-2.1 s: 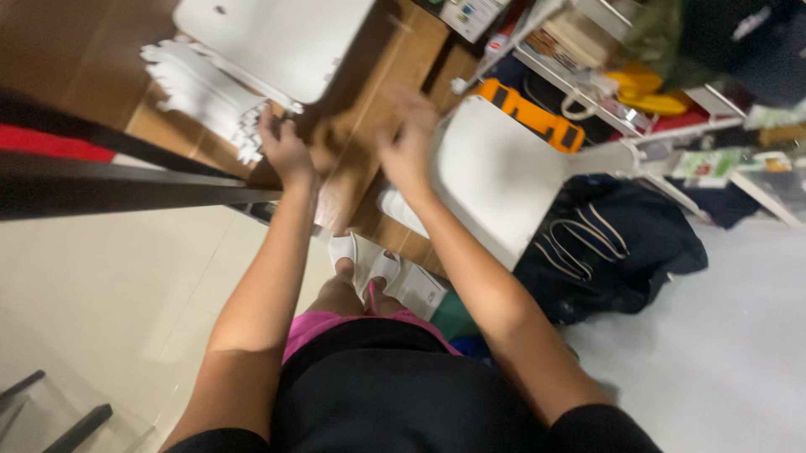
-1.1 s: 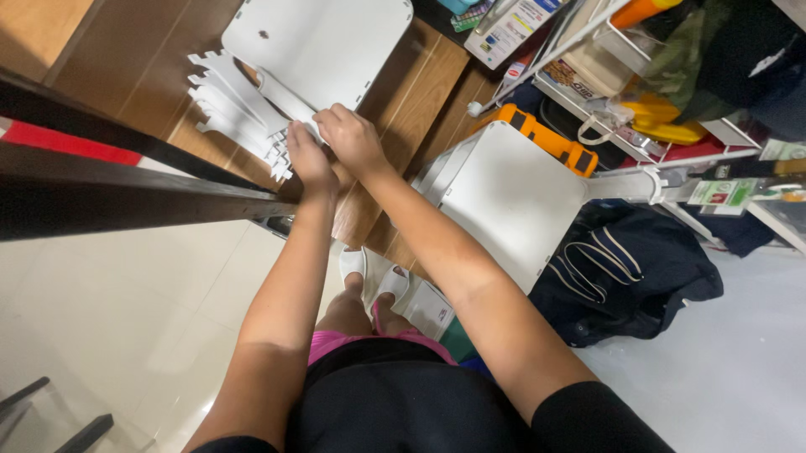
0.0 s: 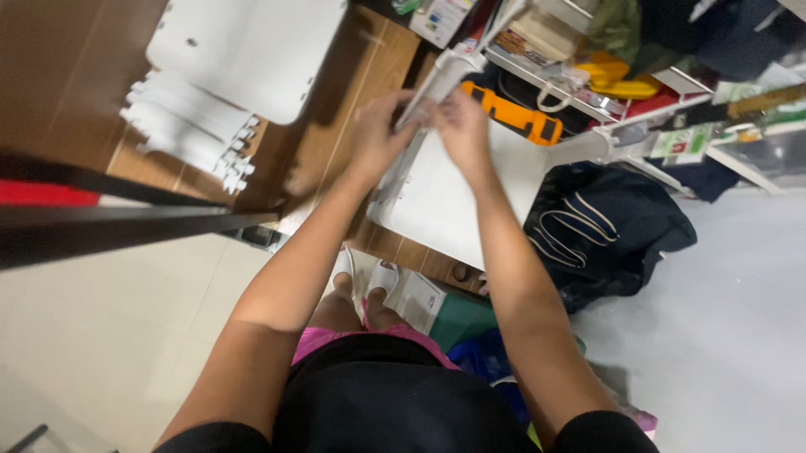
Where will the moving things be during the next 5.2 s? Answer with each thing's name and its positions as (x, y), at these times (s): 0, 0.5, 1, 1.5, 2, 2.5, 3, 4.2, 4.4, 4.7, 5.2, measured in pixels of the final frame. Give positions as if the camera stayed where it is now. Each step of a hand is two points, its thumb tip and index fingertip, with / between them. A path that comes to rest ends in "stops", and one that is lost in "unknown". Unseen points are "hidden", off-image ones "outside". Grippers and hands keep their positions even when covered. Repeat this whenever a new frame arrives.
white plastic shelf leg: (435, 86) (464, 90) (469, 89) stops
white plastic shelf leg: (195, 107) (195, 107) (195, 107) (195, 107) (195, 107) (195, 107) (189, 113) (252, 92) (364, 112) (483, 207) (579, 256)
left hand: (415, 126)/(411, 101) (434, 127)/(437, 104) (454, 117)/(444, 96) (450, 112)/(455, 95) (445, 111)/(449, 96) (417, 137)/(400, 96) (241, 163)/(219, 153) (263, 126)/(260, 109) (346, 153)/(347, 139) (471, 216)/(479, 187) (480, 274)/(492, 209)
right hand: (427, 103)/(429, 89) (467, 92)/(470, 89) (471, 96)/(477, 93) (469, 100)/(468, 92) (463, 98)/(468, 95) (460, 107)/(498, 78) (257, 156)/(239, 134) (305, 146)/(308, 129) (370, 165)/(377, 132) (528, 186)/(508, 183) (599, 242)/(572, 251)

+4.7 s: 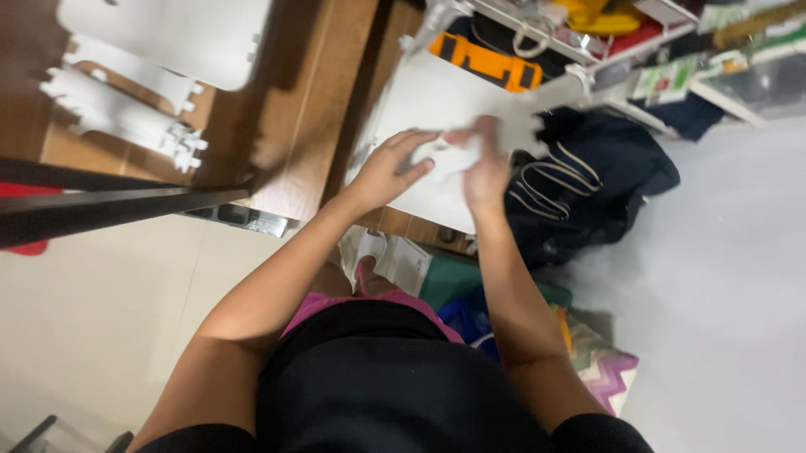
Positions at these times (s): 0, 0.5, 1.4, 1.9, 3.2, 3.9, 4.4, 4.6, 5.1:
white plastic shelf leg: (447, 157) (553, 197) (530, 196) (527, 183) stops
white plastic shelf leg: (132, 69) (132, 69) (132, 69) (132, 69) (144, 74) (140, 75) (209, 82) (278, 102) (363, 108)
left hand: (432, 166)/(437, 135) (451, 227)/(457, 159) (453, 215)/(459, 156) (344, 143)/(332, 114) (203, 134)/(193, 126) (202, 132)/(185, 126) (232, 91)/(218, 76) (288, 93)/(289, 69) (379, 112)/(386, 107)
right hand: (488, 127)/(468, 128) (567, 179)/(542, 192) (527, 178)/(512, 190) (488, 190)/(516, 181) (193, 118)/(185, 115) (186, 106)/(175, 86) (293, 79)/(266, 89) (356, 102)/(328, 114) (412, 163)/(428, 131)

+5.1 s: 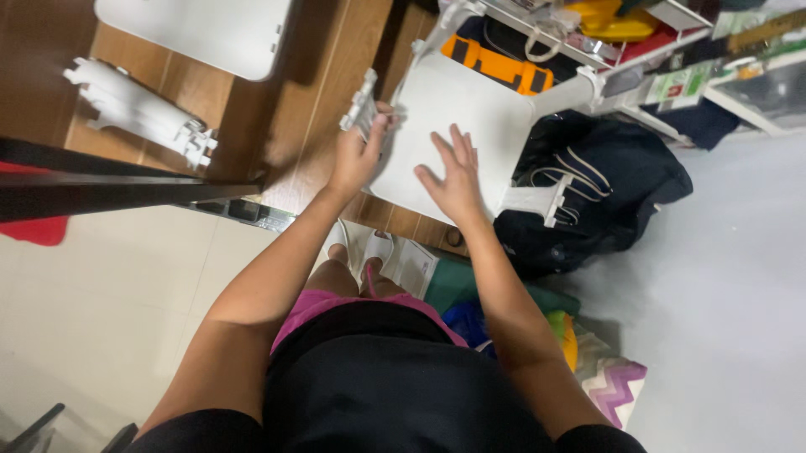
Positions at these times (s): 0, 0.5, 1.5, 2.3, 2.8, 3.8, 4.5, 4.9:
white plastic shelf leg: (365, 113) (392, 133) (395, 122) (395, 122) (395, 122) hidden hidden hidden
white square shelf panel with a dark spot: (199, 15) (199, 15) (199, 15) outside outside (527, 66) (521, 134) (518, 134)
left hand: (382, 117)/(390, 112) (388, 140)/(399, 124) (379, 175)/(357, 127) (248, 56)/(251, 65) (268, 36)/(258, 50) (380, 56)/(388, 19) (423, 147)/(416, 112) (417, 154)/(415, 124)
right hand: (416, 169)/(433, 136) (409, 176)/(426, 139) (406, 177)/(424, 139) (371, 51)/(366, 13) (391, 34)/outside (612, 130)/(630, 78) (587, 174)/(594, 154) (578, 179)/(585, 162)

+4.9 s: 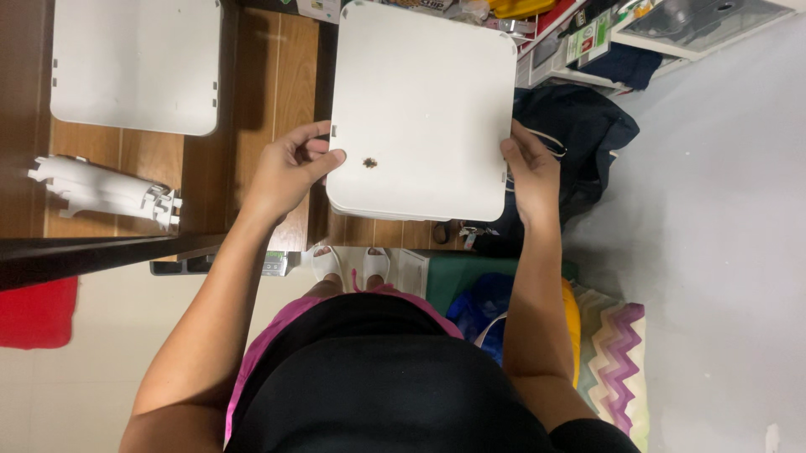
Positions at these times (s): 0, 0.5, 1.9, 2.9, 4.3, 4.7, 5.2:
white square shelf panel with a dark spot: (422, 113) (424, 116) (422, 122) (440, 127) (434, 127) stops
left hand: (340, 155)/(336, 129) (335, 155)/(335, 133) (341, 132)/(351, 116) (373, 191)/(377, 144) (364, 190)/(368, 132) stops
right hand: (505, 142)/(510, 125) (511, 145)/(487, 141) (458, 158)/(507, 118) (407, 221)/(382, 173) (401, 210)/(368, 183) (404, 213)/(367, 186) (394, 225)/(360, 189)

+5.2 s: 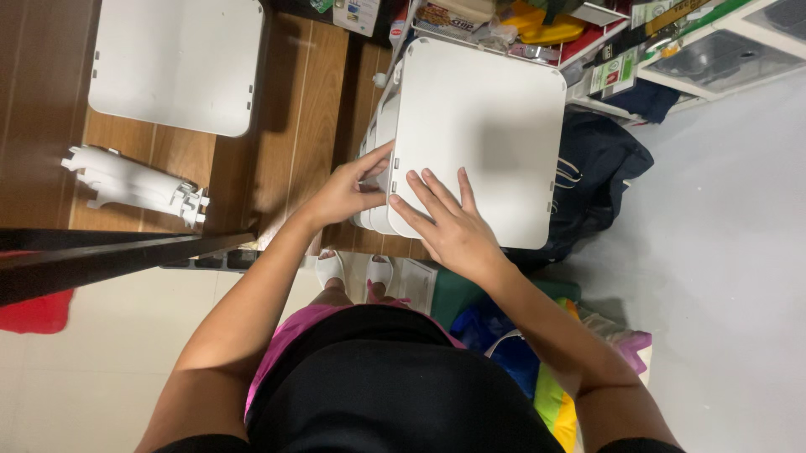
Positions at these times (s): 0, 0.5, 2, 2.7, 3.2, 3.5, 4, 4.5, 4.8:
white square shelf panel with a dark spot: (477, 142) (466, 142) (459, 145) (457, 147) stops
left hand: (387, 199)/(393, 141) (386, 92)/(383, 47) (382, 64)/(390, 50) (388, 46)/(388, 44) (389, 48)/(390, 39) (389, 47)/(392, 39) (389, 48)/(391, 44) (389, 46)/(392, 43) (391, 53)/(398, 49)
right hand: (417, 234)/(390, 196) (427, 22)/(427, 4) (400, 32)/(407, 34) (402, 34)/(409, 43) (403, 33)/(414, 37) (402, 35)/(412, 47) (402, 39)/(415, 53) (407, 42)/(415, 51) (407, 44)/(414, 52)

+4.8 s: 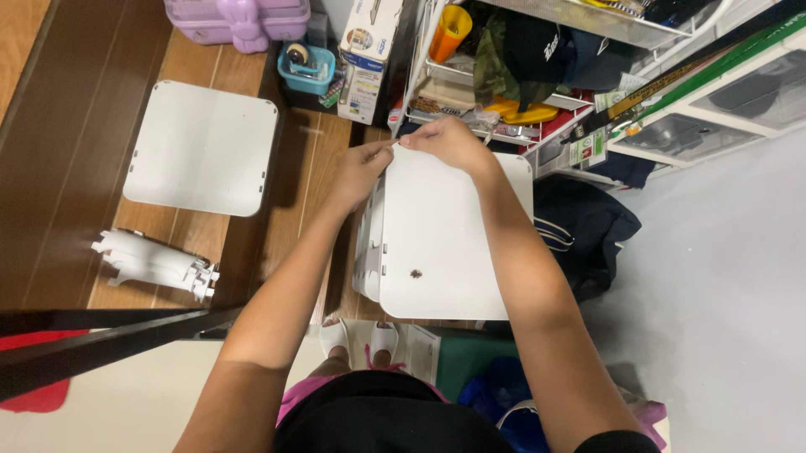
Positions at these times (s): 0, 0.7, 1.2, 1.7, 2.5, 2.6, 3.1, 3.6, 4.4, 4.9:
white square shelf panel with a dark spot: (456, 233) (458, 236) (455, 245) (452, 246) (443, 237) (439, 237) (433, 237) (437, 241) stops
left hand: (389, 151)/(395, 145) (384, 166)/(389, 155) (397, 176)/(390, 161) (403, 167)/(399, 152) (533, 171)/(508, 168) (529, 172)/(506, 168) (521, 171)/(499, 162) (522, 170)/(502, 163) (518, 171)/(505, 166) (516, 168)/(511, 166)
right hand: (403, 143)/(410, 147) (405, 148)/(408, 151) (467, 145)/(463, 131) (536, 183)/(511, 182) (520, 195)/(515, 175) (514, 197)/(511, 178) (510, 193)/(517, 174) (511, 192)/(517, 172) (513, 193)/(521, 174) (512, 180)/(515, 168)

